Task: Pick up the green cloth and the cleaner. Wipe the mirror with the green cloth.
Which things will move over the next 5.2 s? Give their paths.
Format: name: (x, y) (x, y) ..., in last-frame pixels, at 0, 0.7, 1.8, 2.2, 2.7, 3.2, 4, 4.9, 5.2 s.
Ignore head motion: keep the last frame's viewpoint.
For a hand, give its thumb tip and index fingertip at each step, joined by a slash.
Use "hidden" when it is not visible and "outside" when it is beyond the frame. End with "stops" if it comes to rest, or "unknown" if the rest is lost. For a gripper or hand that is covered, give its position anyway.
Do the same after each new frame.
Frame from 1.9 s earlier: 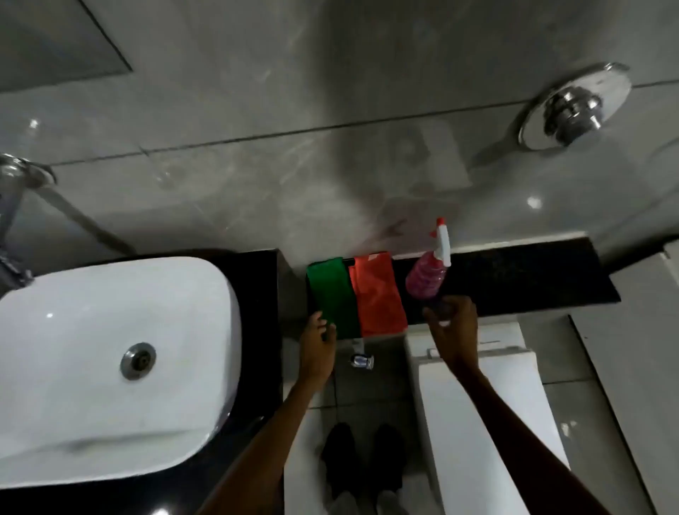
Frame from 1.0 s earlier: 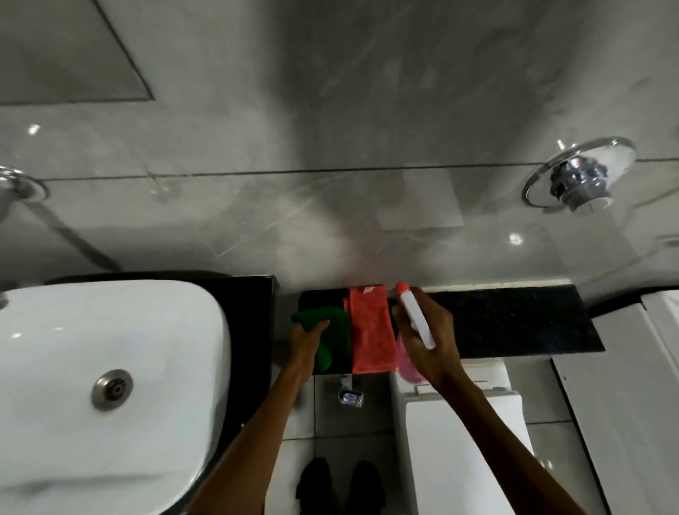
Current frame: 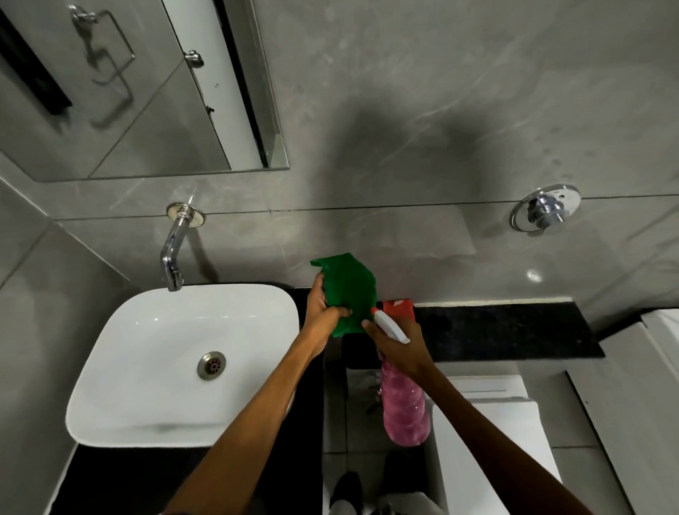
green cloth: (349, 292) (384, 302) (335, 280) (223, 16) outside outside outside outside outside
pink spray bottle: (403, 391) (447, 346) (452, 315) stops
left hand: (350, 315)/(334, 274) (383, 323)/(374, 286) (337, 309)/(328, 264) (67, 120)/(29, 61) outside outside outside outside outside
right hand: (365, 323)/(372, 329) (441, 311)/(444, 306) (345, 252)/(313, 265) outside outside outside outside unknown

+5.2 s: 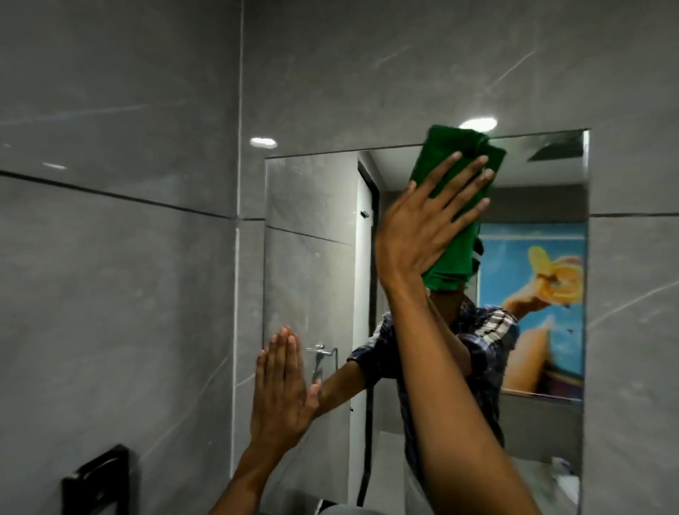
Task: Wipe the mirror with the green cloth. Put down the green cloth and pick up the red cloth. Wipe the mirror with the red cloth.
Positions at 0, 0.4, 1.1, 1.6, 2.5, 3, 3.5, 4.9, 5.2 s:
green cloth: (453, 202) (300, 243) (391, 329) (315, 410) outside outside outside hidden hidden
red cloth: outside outside outside outside outside outside outside (488, 346) (339, 324)
left hand: (313, 378)/(291, 336) (310, 377)/(289, 335) (307, 375)/(289, 334) (300, 437)/(323, 418) outside outside outside (295, 370)/(272, 334) (298, 371)/(275, 336)
right hand: (415, 183)/(460, 160) (265, 256)/(271, 212) (362, 314)/(385, 280) (307, 454)/(306, 405) outside outside outside (464, 328)/(522, 309) (309, 317)/(337, 280)

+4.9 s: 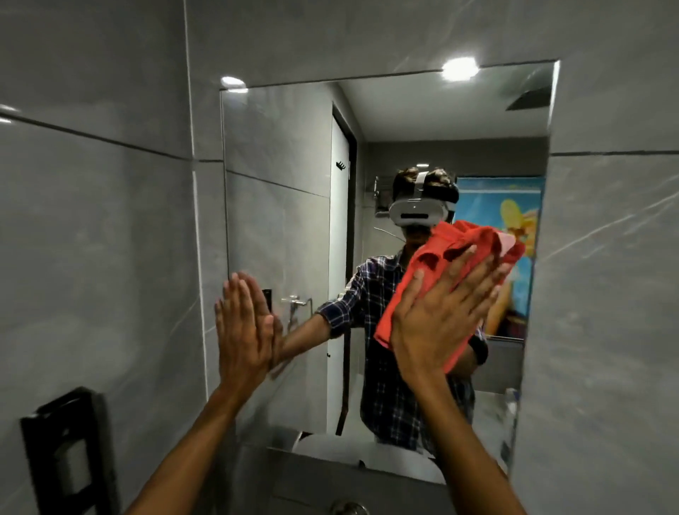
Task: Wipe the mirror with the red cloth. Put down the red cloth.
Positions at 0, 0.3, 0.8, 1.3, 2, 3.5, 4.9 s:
red cloth: (448, 285) (305, 268) (443, 276) (328, 221) (504, 186) (500, 249) outside
left hand: (265, 315)/(240, 281) (267, 316)/(243, 283) (266, 308)/(242, 270) (264, 311)/(243, 277) (264, 314)/(243, 276) (263, 309)/(244, 275) outside
right hand: (426, 269)/(482, 249) (276, 262)/(303, 225) (427, 273)/(457, 229) (298, 215)/(333, 177) (490, 173)/(549, 138) (486, 254)/(540, 216) outside

